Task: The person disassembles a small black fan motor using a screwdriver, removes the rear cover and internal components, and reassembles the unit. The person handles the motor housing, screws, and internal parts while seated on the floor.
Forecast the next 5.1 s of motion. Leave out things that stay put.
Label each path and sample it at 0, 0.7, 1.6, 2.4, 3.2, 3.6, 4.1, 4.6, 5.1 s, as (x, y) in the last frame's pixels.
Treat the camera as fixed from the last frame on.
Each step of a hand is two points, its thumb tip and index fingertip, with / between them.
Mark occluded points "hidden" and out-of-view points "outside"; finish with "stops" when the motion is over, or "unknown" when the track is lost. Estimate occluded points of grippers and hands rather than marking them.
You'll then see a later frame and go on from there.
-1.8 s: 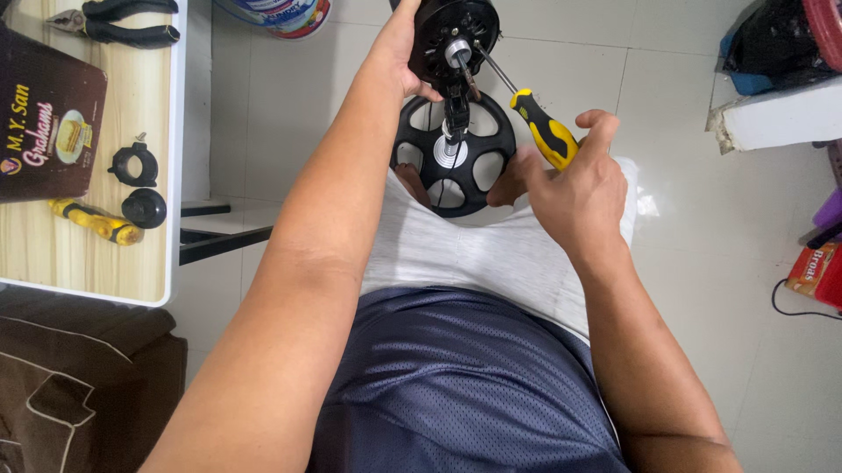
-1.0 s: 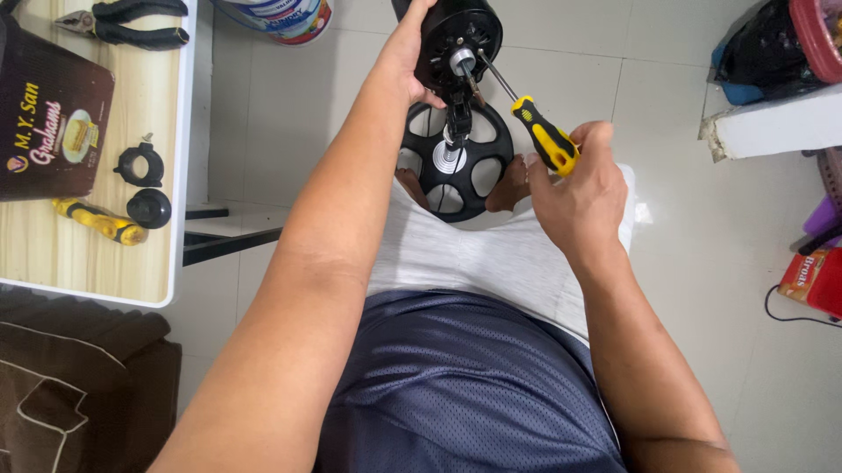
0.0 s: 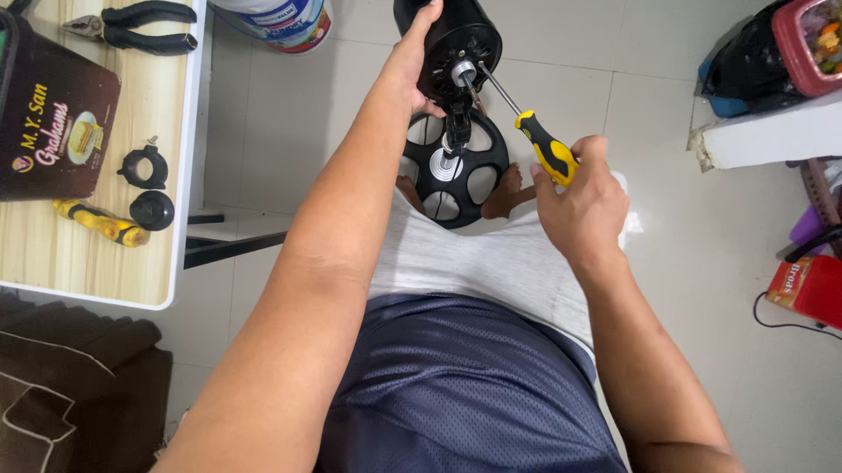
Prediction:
yellow and black screwdriver: (537, 134) (531, 144) (535, 143) (533, 164) (542, 170) (548, 166) (542, 163) (546, 156) (544, 190)
black fan motor on stand: (457, 42) (458, 40) (456, 35) (458, 43) (459, 51) (465, 49) (467, 47) (469, 41) (478, 44)
left hand: (434, 1)/(440, 35) (436, 1)/(445, 34) (441, 4)/(444, 34) (447, 27)/(437, 51) (450, 30)/(436, 55) (452, 32)/(437, 54) (454, 28)/(437, 52) (460, 22)/(437, 48) (434, 80)/(412, 59)
right hand: (536, 166)/(573, 159) (525, 174)/(565, 167) (545, 163)/(561, 176) (541, 188)/(551, 198) (538, 202)/(570, 198) (536, 199)/(578, 190) (554, 179)/(550, 202) (561, 163)/(547, 191) (562, 219)/(558, 214)

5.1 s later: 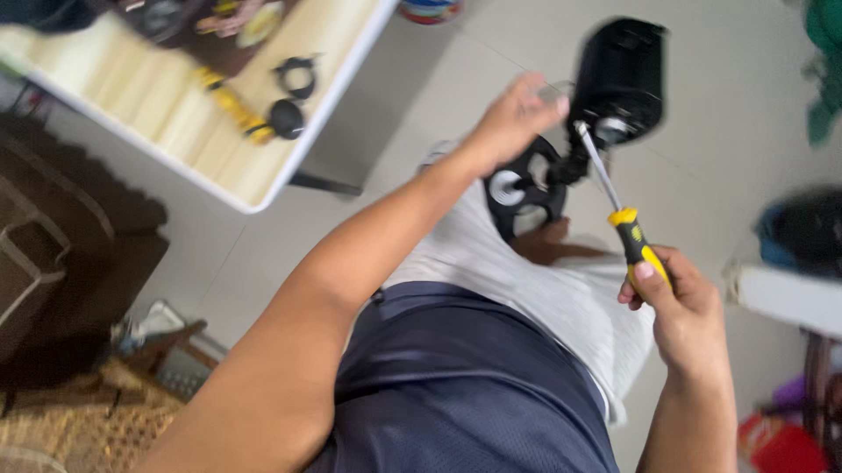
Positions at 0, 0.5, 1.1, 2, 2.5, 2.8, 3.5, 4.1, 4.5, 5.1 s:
yellow and black screwdriver: (630, 233) (463, 149) (515, 192) (593, 233) (578, 240) (573, 239) (584, 231) (578, 201) stops
black fan motor on stand: (621, 81) (621, 81) (621, 81) (621, 81) (621, 81) (621, 81) (621, 81) (621, 81) (621, 81) (639, 100)
small metal screw: hidden hidden hidden (552, 130) (568, 150) (559, 153) (569, 140) (591, 121) (592, 118) hidden
left hand: (563, 102)/(538, 77) (317, 70)/(312, 42) (356, 42)/(361, 20) (533, 125)/(541, 117) (557, 141)/(559, 141) (550, 144)/(559, 139) (552, 134)/(560, 130) (582, 117)/(580, 124) (583, 116)/(580, 124) (611, 77)/(619, 62)
right hand: (641, 263)/(631, 258) (479, 176)/(491, 167) (530, 218)/(530, 211) (594, 260)/(606, 250) (577, 266)/(578, 267) (574, 261)/(572, 267) (583, 254)/(576, 269) (584, 217)/(560, 229) (585, 212)/(559, 223) (584, 211)/(558, 219)

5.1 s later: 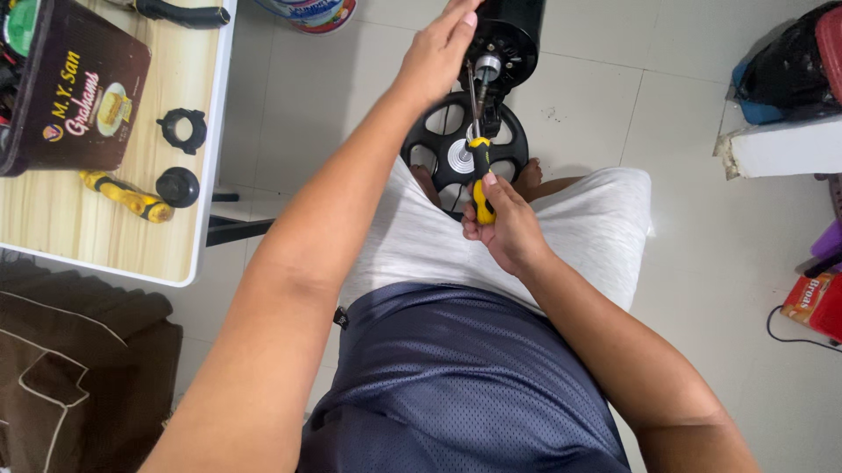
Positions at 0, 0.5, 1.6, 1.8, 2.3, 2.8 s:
yellow and black screwdriver: (480, 158) (508, 149) (527, 157) (528, 155) (529, 154) (543, 149)
black fan motor on stand: (500, 33) (486, 28) (463, 27) (461, 28) stops
left hand: (470, 16)/outside (446, 55)/outside (466, 88)/(456, 8) (465, 90)/(454, 7) stops
right hand: (492, 172)/(472, 189) (503, 182)/(531, 166) (530, 190)/(550, 166) (555, 167)/(543, 171) (538, 179)/(560, 160) (557, 169)/(583, 150)

